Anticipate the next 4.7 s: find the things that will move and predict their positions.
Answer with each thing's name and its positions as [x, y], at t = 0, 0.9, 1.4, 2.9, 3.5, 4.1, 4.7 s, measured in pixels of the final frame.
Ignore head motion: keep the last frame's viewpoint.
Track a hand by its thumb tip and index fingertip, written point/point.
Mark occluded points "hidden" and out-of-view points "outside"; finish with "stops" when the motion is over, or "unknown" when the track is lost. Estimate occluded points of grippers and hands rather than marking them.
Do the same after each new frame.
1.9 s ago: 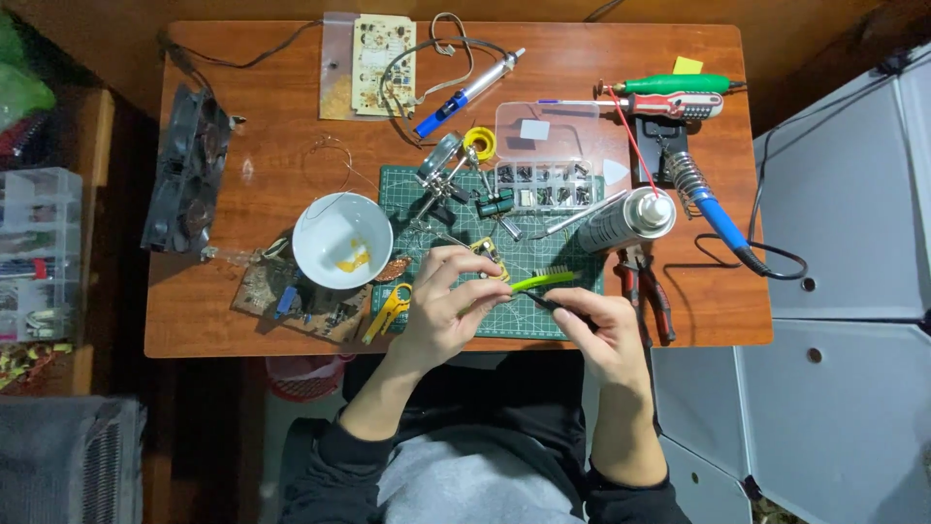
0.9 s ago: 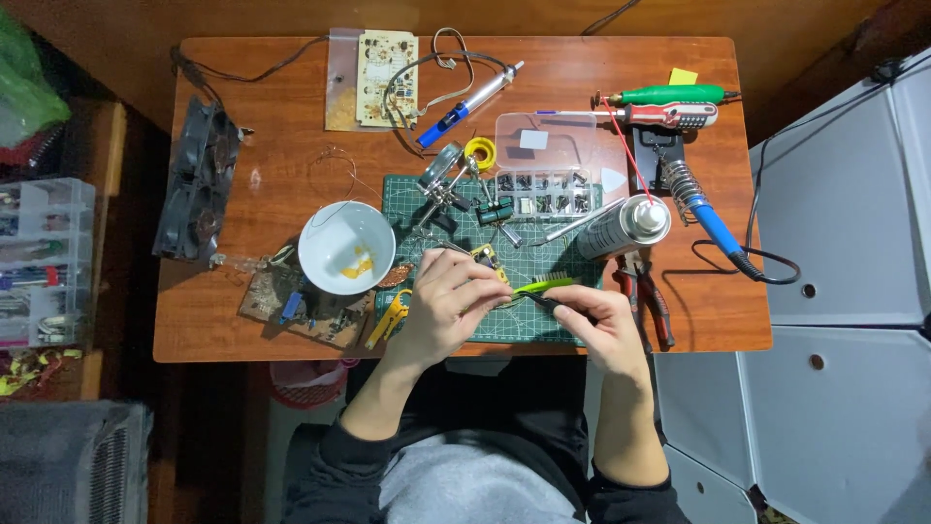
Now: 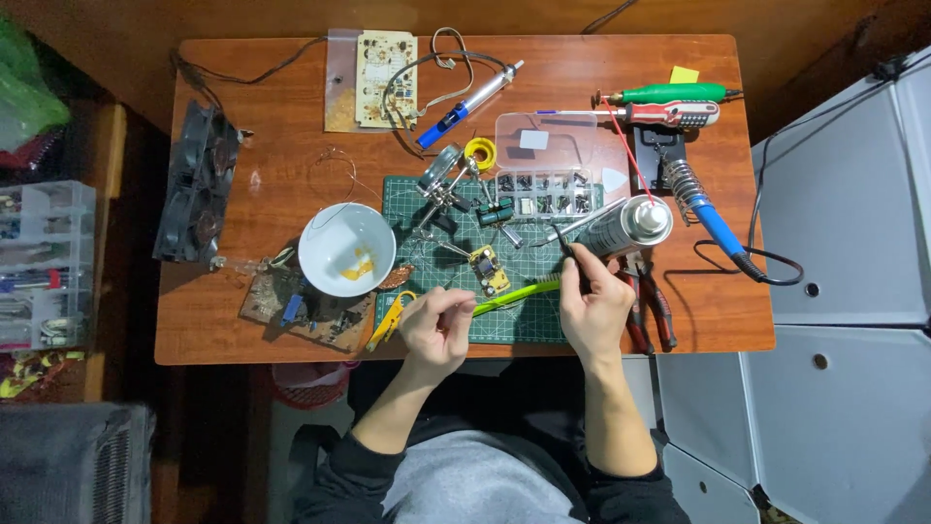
black tweezers: [570, 256] [558, 235] [558, 228] [564, 238] [562, 232] stops
left hand: [472, 300]/[474, 294] [472, 337]/[484, 325] [463, 330]/[484, 317] [459, 324]/[481, 310] [459, 323]/[481, 309] [464, 330]/[486, 310] [473, 340]/[491, 316]
right hand: [573, 262]/[567, 249] [550, 242]/[553, 216] [553, 237]/[553, 214] [567, 252]/[559, 234] [561, 237]/[560, 217] [549, 238]/[548, 219] [557, 240]/[556, 222]

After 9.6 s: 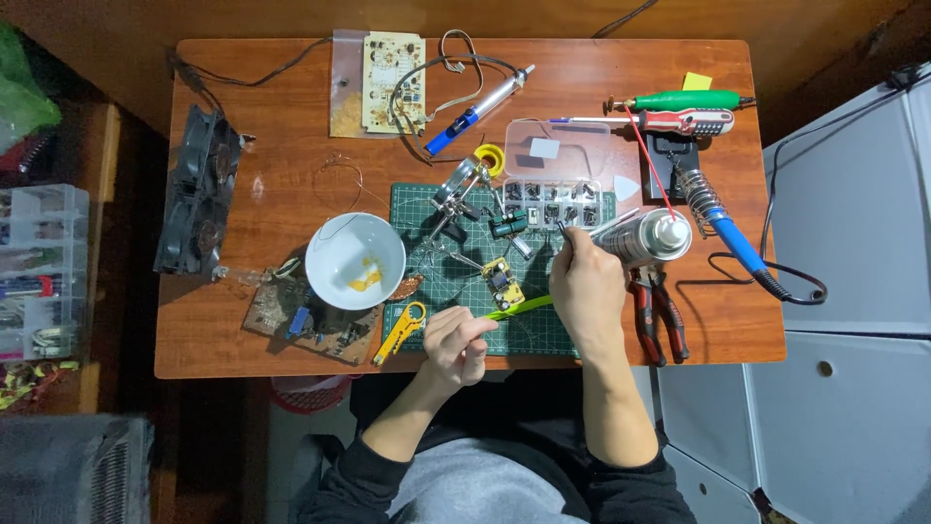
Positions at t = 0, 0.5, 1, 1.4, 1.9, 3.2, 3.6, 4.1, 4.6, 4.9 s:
black tweezers: [566, 236] [567, 236] [568, 233] [567, 233] [573, 235] [575, 260] [577, 261] [570, 265] [569, 239] [565, 232]
right hand: [571, 247]/[566, 236] [568, 248]/[561, 233] [570, 242]/[566, 236] [569, 243]/[561, 234] [577, 247]/[569, 229] [581, 267]/[574, 248] [579, 266]/[572, 247] [578, 274]/[571, 258] [571, 250]/[570, 234] [571, 239]/[563, 231]

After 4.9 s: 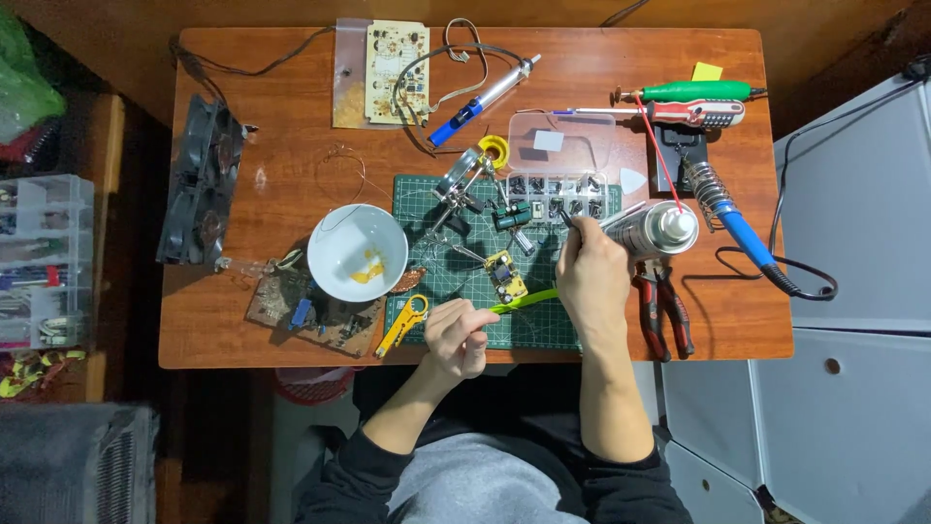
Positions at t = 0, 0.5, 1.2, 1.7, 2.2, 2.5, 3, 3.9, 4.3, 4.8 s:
black tweezers: [570, 226] [572, 218] [571, 222] [570, 223] [569, 224] [567, 222] [575, 236] [571, 258] [569, 249] [545, 233]
right hand: [576, 232]/[568, 224] [572, 228]/[566, 216] [575, 234]/[571, 217] [570, 233]/[566, 215] [573, 235]/[568, 216] [569, 233]/[565, 216] [580, 247]/[574, 229] [577, 272]/[570, 254] [572, 256]/[565, 238] [546, 231]/[532, 224]

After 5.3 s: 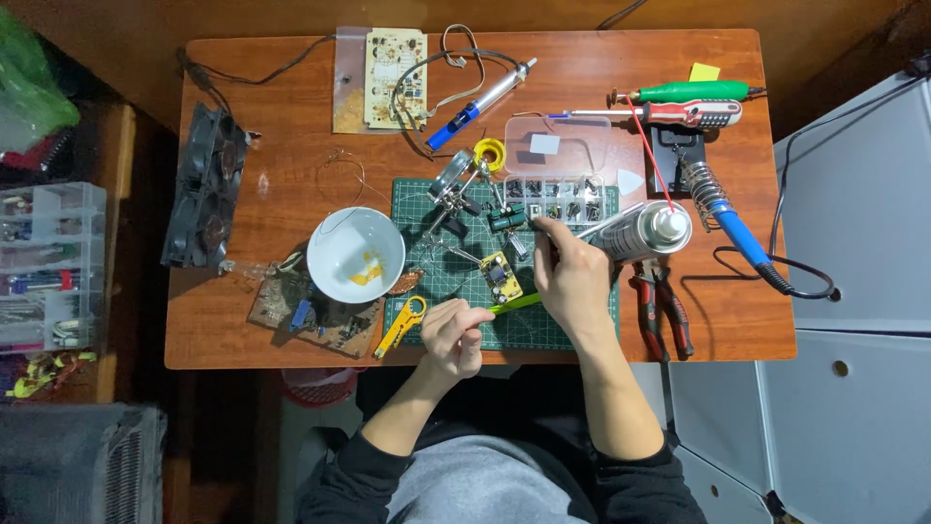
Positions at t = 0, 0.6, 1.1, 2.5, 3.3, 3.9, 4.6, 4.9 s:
black tweezers: [543, 233] [542, 230] [543, 235] [547, 243] [542, 240] [548, 249] [555, 264] [561, 266]
right hand: [544, 237]/[534, 223] [544, 234]/[533, 220] [541, 241]/[530, 227] [550, 246]/[540, 236] [542, 243]/[530, 231] [547, 255]/[540, 240] [556, 266]/[550, 256] [563, 272]/[554, 255]

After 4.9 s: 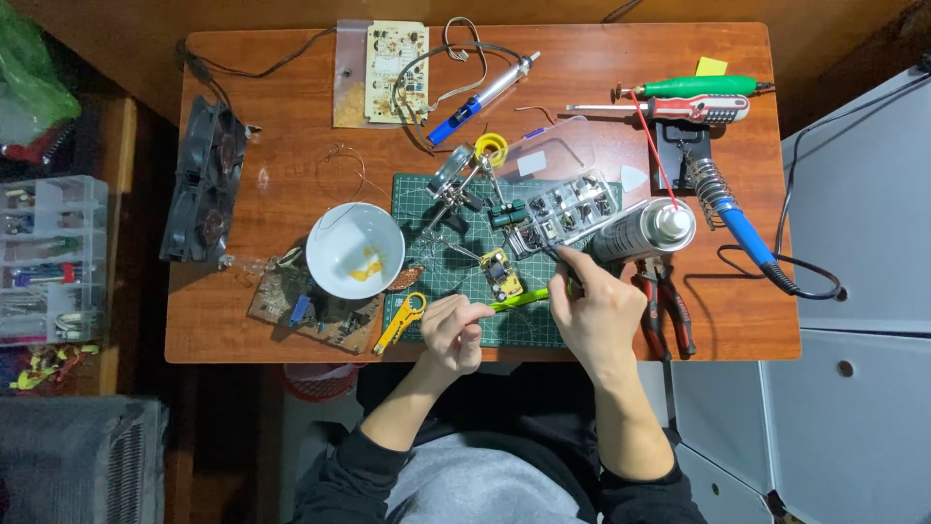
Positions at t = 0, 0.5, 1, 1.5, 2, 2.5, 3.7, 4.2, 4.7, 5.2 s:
black tweezers: [563, 263] [541, 231] [553, 230] [562, 233] [564, 228] [559, 222] [561, 228] [574, 247] [561, 249] [588, 242]
right hand: [565, 270]/[556, 253] [543, 237]/[530, 225] [556, 232]/[548, 217] [563, 241]/[557, 222] [561, 235]/[555, 219] [561, 227]/[553, 216] [564, 229]/[556, 218] [575, 265]/[571, 234] [562, 268]/[559, 238] [587, 264]/[591, 236]

